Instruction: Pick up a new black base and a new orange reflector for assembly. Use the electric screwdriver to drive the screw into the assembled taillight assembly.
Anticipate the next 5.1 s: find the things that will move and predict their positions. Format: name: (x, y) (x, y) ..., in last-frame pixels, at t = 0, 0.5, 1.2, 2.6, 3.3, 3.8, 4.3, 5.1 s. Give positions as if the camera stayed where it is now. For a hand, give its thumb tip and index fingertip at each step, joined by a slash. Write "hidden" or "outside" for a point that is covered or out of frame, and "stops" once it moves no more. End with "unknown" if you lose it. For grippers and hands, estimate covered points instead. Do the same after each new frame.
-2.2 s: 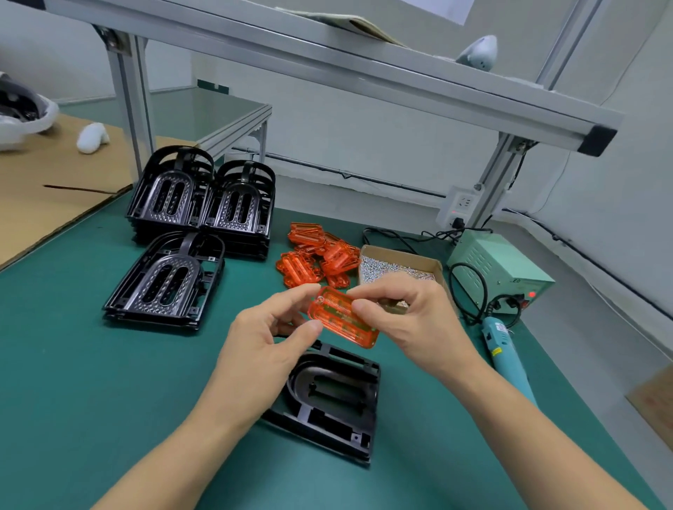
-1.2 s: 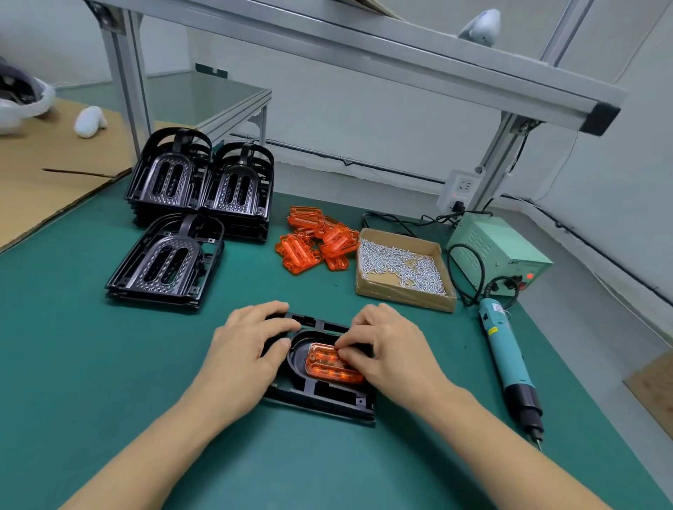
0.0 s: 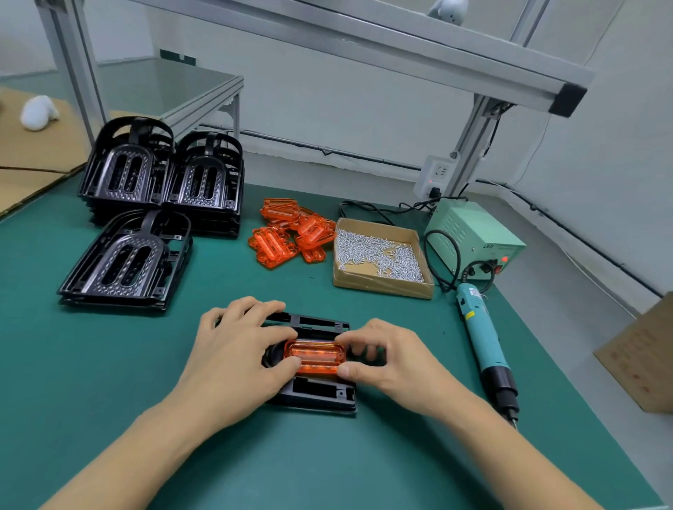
orange reflector: (314, 358) (313, 355) (341, 334) stops
black plastic base: (300, 362) (300, 359) (303, 351) (322, 347) stops
teal electric screwdriver: (485, 343) (485, 343) (490, 334) (550, 266) (541, 265) (533, 265) (528, 260) (537, 251)
left hand: (306, 348)/(307, 322) (311, 375)/(308, 318) (325, 350)/(308, 314) (373, 268)/(379, 269) (378, 276)/(382, 282) (367, 264)/(373, 267) (371, 273)/(377, 276) (345, 262)/(354, 261)
right hand: (336, 366)/(330, 338) (336, 361)/(327, 342) (459, 325)/(475, 291) (489, 246)/(513, 242) (482, 249)/(502, 250) (474, 249)/(495, 249) (471, 247)/(490, 245) (482, 232)/(503, 233)

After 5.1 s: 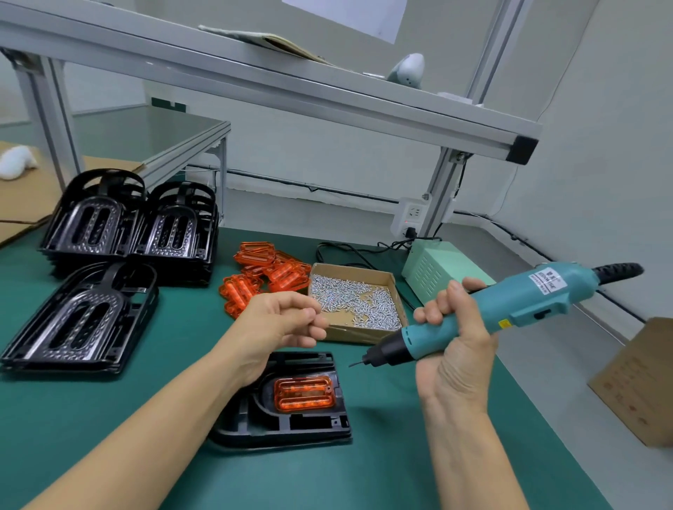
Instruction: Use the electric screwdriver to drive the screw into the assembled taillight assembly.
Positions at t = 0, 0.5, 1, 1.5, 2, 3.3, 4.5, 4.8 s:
teal electric screwdriver: (486, 313) (475, 301) (473, 299) (471, 300) (473, 300) (460, 311) (416, 289) (400, 280)
small silver screw: hidden (304, 344) (298, 344) (297, 344) (302, 345) (303, 344) (327, 386) (326, 387)
left hand: (313, 314)/(322, 312) (300, 348)/(305, 338) (301, 350)/(307, 345) (301, 349)/(308, 347) (302, 355)/(309, 348) (301, 349)/(308, 344) (321, 436)/(337, 385) (322, 433)/(339, 385)
right hand: (443, 283)/(463, 285) (439, 263)/(453, 270) (434, 260)/(450, 265) (429, 262)/(446, 266) (430, 267)/(445, 267) (430, 274)/(440, 275) (370, 279)/(381, 271) (354, 276)/(361, 266)

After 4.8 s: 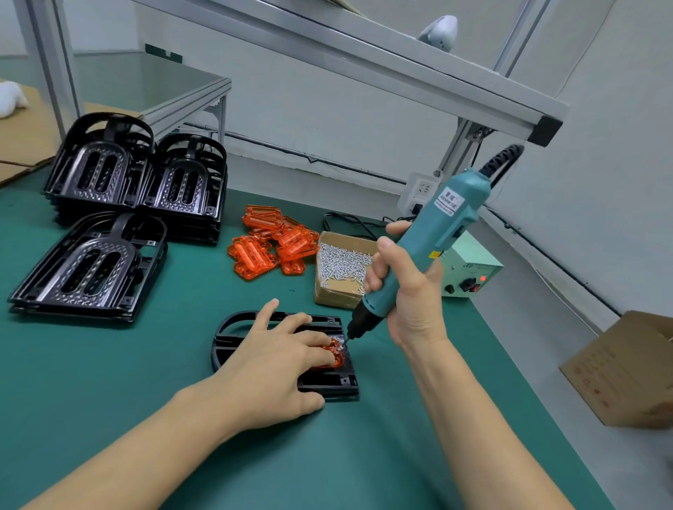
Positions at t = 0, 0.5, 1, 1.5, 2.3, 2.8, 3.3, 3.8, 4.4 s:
teal electric screwdriver: (423, 248) (400, 242) (406, 246) (404, 246) (525, 194) (501, 295) (490, 291) (508, 294) (511, 274)
small silver screw: hidden hidden hidden hidden hidden hidden hidden (351, 291) (324, 310)
left hand: (333, 389)/(349, 347) (331, 390)/(348, 347) (331, 389)/(347, 348) (328, 391)/(346, 351) (342, 395)/(348, 356) (360, 275)/(362, 276) (357, 283)/(358, 288) (352, 291)/(350, 285) (319, 315)/(329, 310)
right hand: (377, 242)/(385, 232) (348, 249)/(357, 232) (349, 253)/(369, 254) (348, 261)/(349, 241) (460, 191)/(474, 181) (458, 268)/(473, 271) (448, 268)/(460, 267) (469, 266)/(483, 266) (476, 240)/(493, 238)

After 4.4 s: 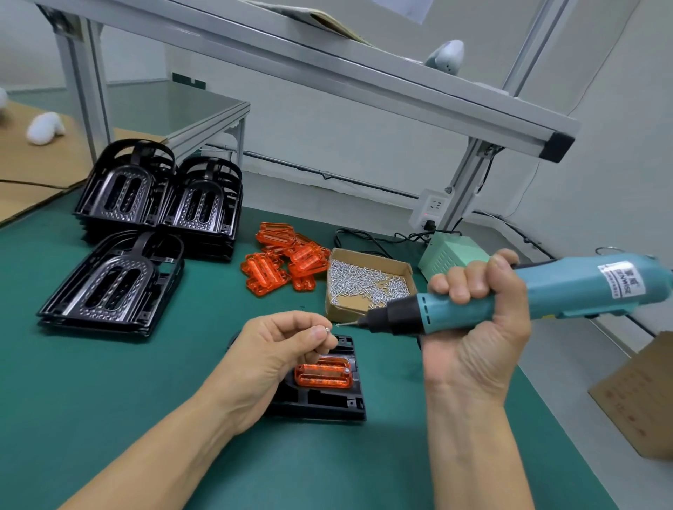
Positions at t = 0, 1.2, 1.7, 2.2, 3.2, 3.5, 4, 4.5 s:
teal electric screwdriver: (517, 294) (488, 300) (462, 314) (475, 301) (475, 297) (475, 291) (446, 273) (390, 261)
small silver screw: (330, 328) (322, 330) (318, 328) (313, 313) (312, 317) (312, 317) (311, 349) hidden
left hand: (326, 333)/(335, 328) (319, 334)/(327, 329) (315, 327)/(319, 323) (307, 320)/(315, 308) (310, 321)/(317, 316) (308, 322)/(314, 315) (307, 379)/(301, 309) (298, 418)/(299, 317)
right hand: (481, 260)/(498, 258) (452, 271)/(465, 266) (439, 286)/(446, 297) (456, 265)/(466, 278) (445, 259)/(456, 265) (437, 258)/(447, 260) (398, 257)/(411, 254) (340, 260)/(350, 256)

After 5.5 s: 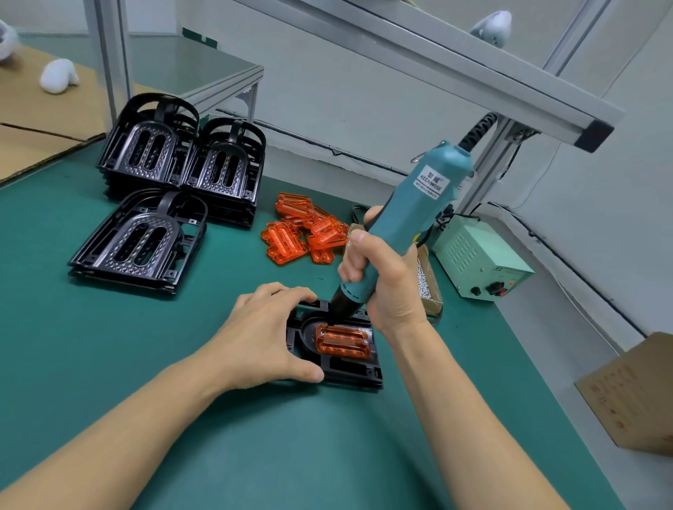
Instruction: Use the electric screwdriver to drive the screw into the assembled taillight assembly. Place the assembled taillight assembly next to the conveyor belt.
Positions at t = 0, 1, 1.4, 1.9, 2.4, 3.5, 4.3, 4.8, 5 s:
orange reflector: (343, 341) (343, 341) (343, 341) (343, 341) (343, 341) (294, 342) (27, 245) outside outside
black plastic base: (321, 344) (321, 341) (323, 341) (322, 340) (323, 339) (282, 324) (41, 227) outside outside
teal electric screwdriver: (403, 224) (534, 297) (508, 375) (494, 372) (500, 373) (493, 354) stops
left hand: (324, 380)/(320, 293) (321, 379)/(313, 290) (322, 381)/(314, 292) (323, 378)/(315, 290) (325, 378)/(316, 287) (283, 309)/(218, 268) outside outside outside
right hand: (349, 236)/(364, 229) (523, 267)/(524, 279) (479, 343)/(496, 362) (462, 336)/(504, 359) (461, 296)/(490, 299) (304, 309)/(312, 273) (49, 209)/(68, 184) outside outside

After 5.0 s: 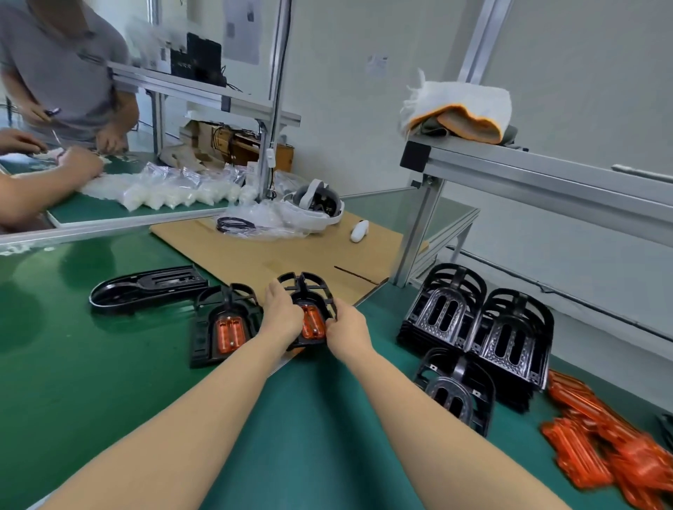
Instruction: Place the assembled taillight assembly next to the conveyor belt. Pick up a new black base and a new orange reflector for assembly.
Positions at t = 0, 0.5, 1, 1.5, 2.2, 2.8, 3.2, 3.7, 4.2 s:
orange reflector: (311, 323) (299, 320) (280, 316) (276, 319) (276, 319) (276, 319) (276, 319) hidden hidden
black plastic base: (307, 311) (294, 310) (274, 307) stops
black plastic base: (454, 391) (454, 391) (454, 391) (454, 391) (454, 391) (477, 411) outside outside outside
orange reflector: hidden hidden hidden hidden hidden hidden hidden outside (663, 476)
left hand: (288, 311)/(273, 277) (278, 307)/(272, 280) (259, 305)/(248, 281) (329, 319)/(331, 284) (420, 374)/(408, 341) (453, 377)/(444, 337) (600, 497)/(608, 472) outside/(576, 486) outside
right hand: (334, 320)/(323, 308) (315, 319)/(309, 307) (292, 311)/(295, 293) (352, 347)/(357, 315) (462, 417)/(492, 380) (497, 441)/(527, 401) outside outside (663, 473)/(653, 465)

